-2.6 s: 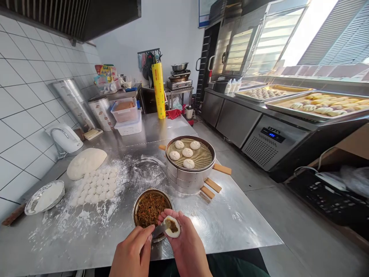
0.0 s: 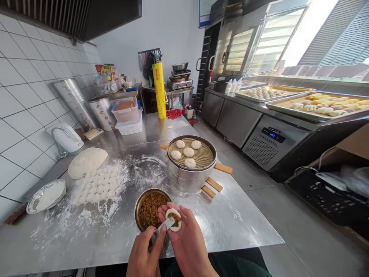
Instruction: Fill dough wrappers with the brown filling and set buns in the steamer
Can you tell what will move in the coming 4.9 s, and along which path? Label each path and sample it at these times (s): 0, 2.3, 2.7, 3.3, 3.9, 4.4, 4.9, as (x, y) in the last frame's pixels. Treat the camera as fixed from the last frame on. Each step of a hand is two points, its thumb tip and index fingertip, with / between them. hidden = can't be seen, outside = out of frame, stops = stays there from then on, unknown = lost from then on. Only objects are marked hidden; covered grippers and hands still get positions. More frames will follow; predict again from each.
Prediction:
flat metal filling spatula: (164, 225) (159, 259) (171, 274) outside (181, 269) (184, 276) (184, 265)
round dough wrapper (bun): (174, 219) (177, 256) (181, 261) (183, 260) (184, 253) (185, 256) (186, 250)
left hand: (153, 244)/(164, 228) (167, 255)/(173, 252) (168, 255)/(175, 258) (174, 260)/(178, 265) (172, 251)/(182, 250) (174, 257)/(184, 254) (173, 248)/(184, 241)

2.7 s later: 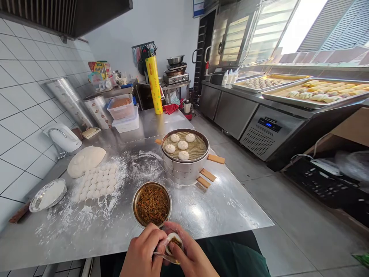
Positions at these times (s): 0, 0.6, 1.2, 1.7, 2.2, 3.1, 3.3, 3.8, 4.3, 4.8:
flat metal filling spatula: (165, 256) (174, 264) (174, 251) (176, 258) (176, 248) (176, 249) (178, 250) (183, 256) (182, 253) (184, 250)
round dough wrapper (bun): (174, 244) (176, 244) (177, 237) (177, 240) (178, 234) (177, 233) (179, 231) (179, 229) (180, 229) (181, 227)
left hand: (163, 240)/(169, 243) (168, 244)/(172, 248) (166, 236)/(175, 235) (167, 241)/(177, 238) (166, 233)/(177, 226) (170, 231)/(176, 230) (169, 230)/(179, 226) (170, 235)/(181, 231) (168, 234)/(181, 230) (168, 234)/(182, 227)
right hand: (170, 236)/(161, 225) (172, 246)/(166, 217) (173, 232)/(167, 240) (172, 235)/(168, 242) (178, 227)/(174, 242) (174, 232)/(168, 229) (179, 227)/(174, 241) (177, 230)/(168, 233) (179, 226)/(172, 236) (179, 224)/(169, 226)

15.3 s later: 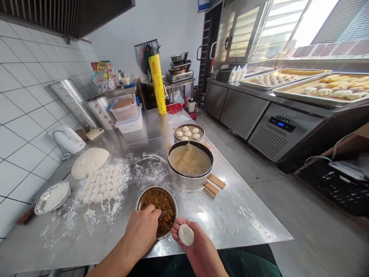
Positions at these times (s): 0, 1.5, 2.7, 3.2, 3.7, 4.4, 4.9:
flat metal filling spatula: (161, 215) (159, 226) (163, 217) (157, 217) (160, 223) (160, 221) (162, 230)
round dough wrapper (bun): (186, 235) (185, 232) (171, 208) (171, 212) (168, 214) (171, 214) (170, 218)
left hand: (154, 218)/(159, 220) (151, 228)/(161, 229) (153, 233)/(162, 218) (143, 235)/(155, 222) (148, 238)/(161, 223) (147, 234)/(158, 223) (151, 229)/(160, 223)
right hand: (186, 218)/(177, 218) (187, 217)/(179, 216) (179, 193)/(169, 193) (171, 202)/(166, 199) (173, 199)/(166, 202) (177, 196)/(168, 199) (176, 200)/(169, 203)

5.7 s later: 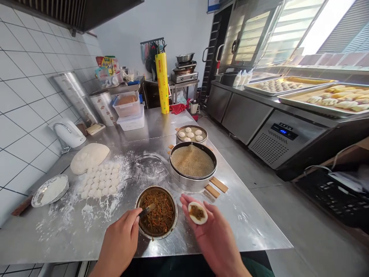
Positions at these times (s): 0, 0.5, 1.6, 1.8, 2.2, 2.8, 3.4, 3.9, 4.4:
flat metal filling spatula: (146, 211) (165, 208) (168, 206) (166, 214) (165, 218) (164, 222) (167, 225) (166, 232) (165, 227)
round dough wrapper (bun): (197, 212) (188, 230) (177, 211) (176, 212) (176, 215) (176, 217) (176, 216) (174, 220) (176, 224)
left hand: (134, 218)/(141, 211) (153, 213)/(160, 211) (154, 219)/(164, 207) (155, 232)/(166, 216) (151, 235)/(164, 220) (151, 235)/(165, 221) (152, 234)/(164, 222) (155, 233)/(163, 227) (145, 243)/(158, 231)
right hand: (199, 200)/(189, 197) (192, 216)/(185, 217) (182, 198)/(178, 198) (180, 197)/(175, 196) (181, 202)/(175, 201) (181, 202)/(175, 201) (180, 202)/(176, 202) (178, 208)/(172, 208) (182, 208)/(174, 208)

